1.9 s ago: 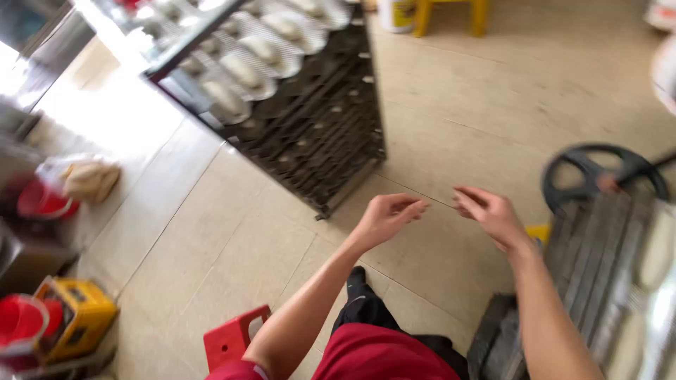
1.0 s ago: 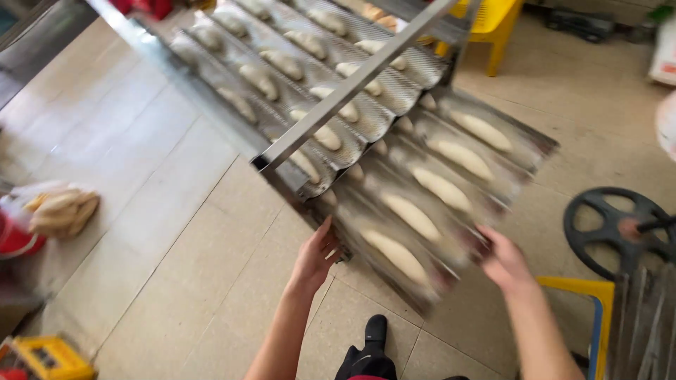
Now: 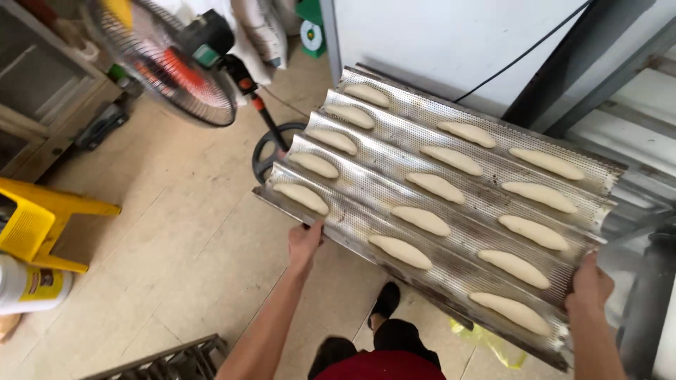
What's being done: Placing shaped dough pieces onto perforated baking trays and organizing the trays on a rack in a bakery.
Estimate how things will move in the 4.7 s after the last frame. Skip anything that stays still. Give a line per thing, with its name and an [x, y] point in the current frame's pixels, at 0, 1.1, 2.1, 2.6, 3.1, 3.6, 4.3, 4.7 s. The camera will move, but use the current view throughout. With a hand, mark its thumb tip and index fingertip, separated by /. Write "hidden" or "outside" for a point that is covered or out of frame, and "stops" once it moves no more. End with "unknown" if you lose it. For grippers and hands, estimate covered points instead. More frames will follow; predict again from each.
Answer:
perforated metal baguette tray: [435, 203] [481, 180] stops
oblong dough piece: [367, 95] [392, 71] [400, 52] [408, 69] [400, 41] stops
oblong dough piece: [350, 115] [395, 131] [395, 131] [395, 131] [378, 98] [392, 93] [393, 80] [380, 56]
oblong dough piece: [332, 138] [376, 152] [376, 152] [376, 152] [376, 152] [376, 152] [376, 152] [358, 121]
oblong dough piece: [314, 165] [355, 143] stops
oblong dough piece: [301, 197] [345, 177] stops
oblong dough piece: [467, 133] [508, 115] stops
oblong dough piece: [452, 159] [492, 138] stops
oblong dough piece: [435, 187] hidden [443, 97] stops
oblong dough piece: [420, 220] [450, 178] stops
oblong dough piece: [400, 251] [411, 146] stops
oblong dough piece: [546, 163] [573, 147] stops
oblong dough piece: [540, 196] [568, 185] stops
oblong dough piece: [533, 232] [560, 220] stops
oblong dough piece: [514, 268] [547, 256] stops
oblong dough piece: [511, 312] hidden [482, 187] stops
left hand: [321, 219]/[319, 231] [385, 74]/[384, 75] [393, 64]/[396, 67] [389, 77]/[390, 77] [379, 69]/[383, 63] [390, 92]/[389, 93] [377, 87]/[373, 77] [360, 91]/[361, 89]
right hand: [592, 252]/[586, 257] [397, 90]/[396, 80] [411, 71]/[418, 73] [431, 97]/[442, 89] [376, 92]/[373, 85] [391, 102]/[397, 89] [421, 110]/[427, 103] [359, 112]/[357, 103]

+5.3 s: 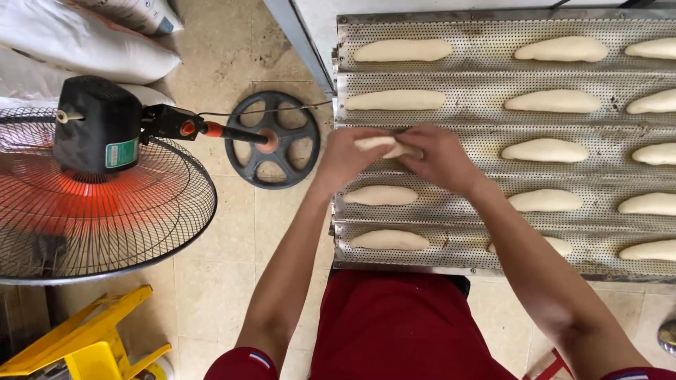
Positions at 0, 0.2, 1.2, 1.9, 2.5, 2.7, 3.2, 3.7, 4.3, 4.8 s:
oblong dough piece: [388, 147] [389, 138] [389, 117] stops
oblong dough piece: [380, 195] [380, 195] [358, 201] [391, 193] [393, 193] [419, 145] stops
oblong dough piece: [390, 241] [390, 241] [390, 241] [390, 241] [390, 241] [390, 241] [361, 253] [386, 250] [385, 231] [391, 203]
left hand: [390, 148]/[385, 133] [382, 136]/[384, 123] [361, 172]/[366, 176] [362, 179]/[362, 170] [356, 183]/[355, 178] [347, 188]/[346, 178] [357, 212]/[368, 219] [370, 220]/[375, 207] [354, 215]/[344, 198] [418, 105]/[414, 103]
right hand: [402, 161]/[398, 135] [410, 155]/[403, 128] [367, 200]/[358, 189] [418, 182]/[417, 166] [432, 186]/[432, 176] [413, 207]/[415, 194] [365, 243]/[357, 226] [397, 237]/[393, 211] [426, 224]/[429, 205] [513, 80]/[513, 63]

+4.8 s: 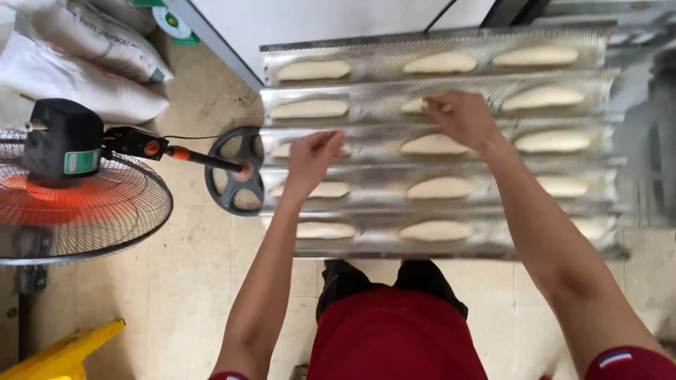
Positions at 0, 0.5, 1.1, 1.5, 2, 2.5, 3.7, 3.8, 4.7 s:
oblong dough piece: [439, 63] [443, 53] [462, 44] [451, 60] [438, 60] stops
oblong dough piece: [420, 106] [420, 106] [420, 106] [420, 106] [436, 95] [451, 97] [443, 90] stops
oblong dough piece: [435, 145] [435, 145] [435, 145] [435, 145] [435, 145] [435, 145] [419, 139] [415, 143] [442, 137]
left hand: [340, 136]/[342, 135] [431, 32]/[436, 55] [450, 43]/[440, 45] [422, 61]/[414, 61] [415, 72]/[410, 68] [447, 109]/[438, 100] [409, 125]/[404, 122] [413, 126]/[409, 126] [416, 137]/[413, 133]
right hand: [424, 113]/[424, 99] [442, 70]/[435, 54] [475, 50]/[472, 37] [481, 60]/[483, 48] [431, 110]/[425, 96] [458, 118]/[454, 93] [409, 153]/[402, 144] [412, 154]/[404, 147] [464, 141]/[462, 129]

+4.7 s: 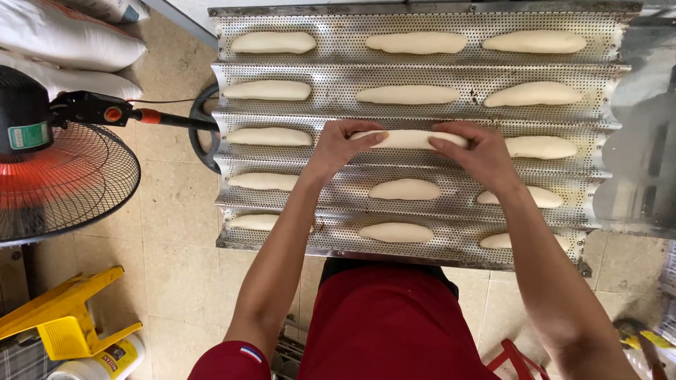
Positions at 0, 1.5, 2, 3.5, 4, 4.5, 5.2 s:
oblong dough piece: [409, 139] [408, 124] stops
oblong dough piece: [405, 190] [403, 169] [405, 175] [399, 168] stops
oblong dough piece: [396, 232] [396, 232] [396, 232] [386, 226] [398, 224] [394, 214] [386, 199]
left hand: [382, 137]/[382, 130] [406, 169]/[403, 154] [376, 169]/[379, 160] [388, 196]/[394, 204] [391, 207]/[395, 194] [360, 198]/[361, 190] [400, 143]/[394, 132]
right hand: [434, 143]/[435, 128] [424, 187]/[423, 162] [440, 180]/[440, 163] [389, 222]/[384, 211] [418, 223]/[414, 198] [422, 211]/[429, 196] [491, 127]/[488, 112]

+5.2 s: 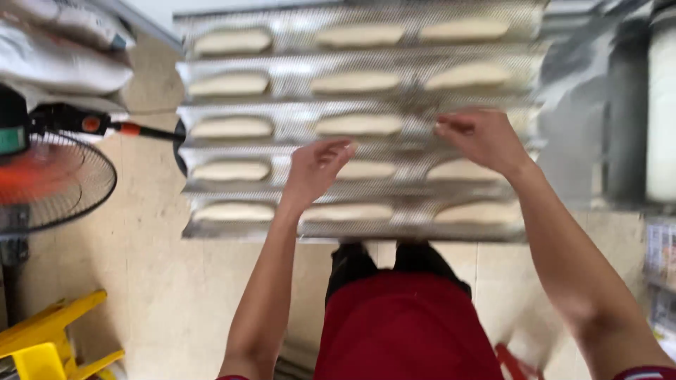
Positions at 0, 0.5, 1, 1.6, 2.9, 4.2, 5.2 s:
oblong dough piece: [465, 28] [433, 23] outside [473, 3] stops
oblong dough piece: [468, 75] [468, 75] [468, 75] [468, 75] [471, 60] [477, 46] [477, 46]
oblong dough piece: [473, 125] [473, 125] [473, 125] [473, 125] [473, 125] [483, 100] [484, 96]
oblong dough piece: [465, 170] [465, 170] [465, 170] [465, 170] [465, 170] [465, 170] [436, 152]
left hand: [352, 150]/[350, 141] outside/[431, 11] outside outside/[420, 2] [433, 69]/[415, 61] [432, 103]/[431, 101] [427, 136]/[426, 142]
right hand: [441, 132]/[439, 119] [436, 36]/[429, 23] [496, 3]/outside [494, 28]/[496, 12] [509, 72]/[507, 52] [508, 110]/[502, 97] [431, 162]/[424, 150]

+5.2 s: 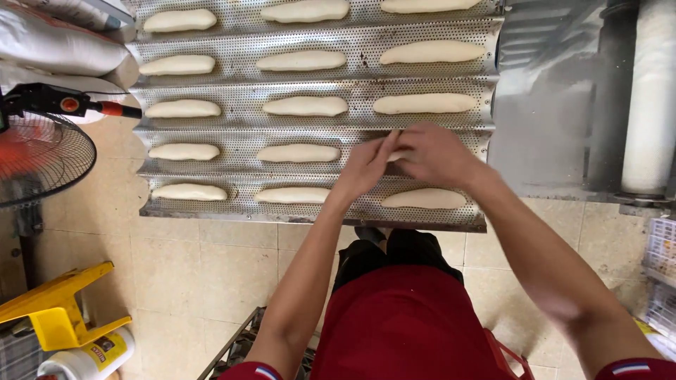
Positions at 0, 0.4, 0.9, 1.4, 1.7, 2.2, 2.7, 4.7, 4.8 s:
perforated metal baguette tray: [312, 107] [312, 107] [312, 107] [312, 107] [312, 107] [312, 107] [312, 107] [304, 364] [296, 377]
oblong dough piece: [180, 20] [180, 20] [180, 20] hidden hidden hidden hidden outside outside
oblong dough piece: [176, 65] [176, 65] [176, 65] [176, 65] [176, 65] [176, 65] [176, 65] outside outside
oblong dough piece: [183, 109] [183, 109] [183, 109] [183, 109] [183, 109] [183, 109] [183, 109] outside outside
oblong dough piece: [184, 152] [184, 152] [184, 152] [184, 152] [184, 152] [184, 152] [184, 152] outside outside
oblong dough piece: [189, 192] [189, 192] [189, 192] [189, 192] [189, 192] [189, 192] [189, 192] outside outside
oblong dough piece: [305, 11] [305, 11] hidden hidden hidden hidden hidden [250, 286] [244, 299]
oblong dough piece: [301, 60] [301, 60] [301, 60] [301, 60] [301, 60] [301, 60] [301, 60] [287, 334] [274, 350]
oblong dough piece: [304, 106] [304, 106] [304, 106] [304, 106] [304, 106] [304, 106] [304, 106] [311, 356] [300, 370]
oblong dough piece: [298, 153] [298, 153] [298, 153] [298, 153] [298, 153] [298, 153] [298, 153] outside outside
oblong dough piece: [295, 195] [295, 195] [295, 195] [295, 195] [295, 195] [295, 195] [295, 195] outside outside
oblong dough piece: [399, 155] [404, 145] [416, 154] [428, 149] [428, 149] [428, 149] [428, 149] hidden hidden
oblong dough piece: [424, 198] [424, 198] [424, 198] [424, 198] [423, 203] [432, 184] [426, 183] hidden hidden
left hand: [395, 138]/[398, 143] [411, 150]/[410, 134] [383, 153]/[380, 147] [381, 167]/[378, 161] [416, 170]/[420, 175] [426, 179]/[426, 161] [391, 181]/[379, 173] outside outside
right hand: [399, 164]/[393, 152] [430, 161]/[426, 138] [465, 153]/[464, 140] [418, 195]/[416, 178] [422, 205]/[413, 188] [457, 191]/[452, 166] [470, 183]/[472, 168] unknown

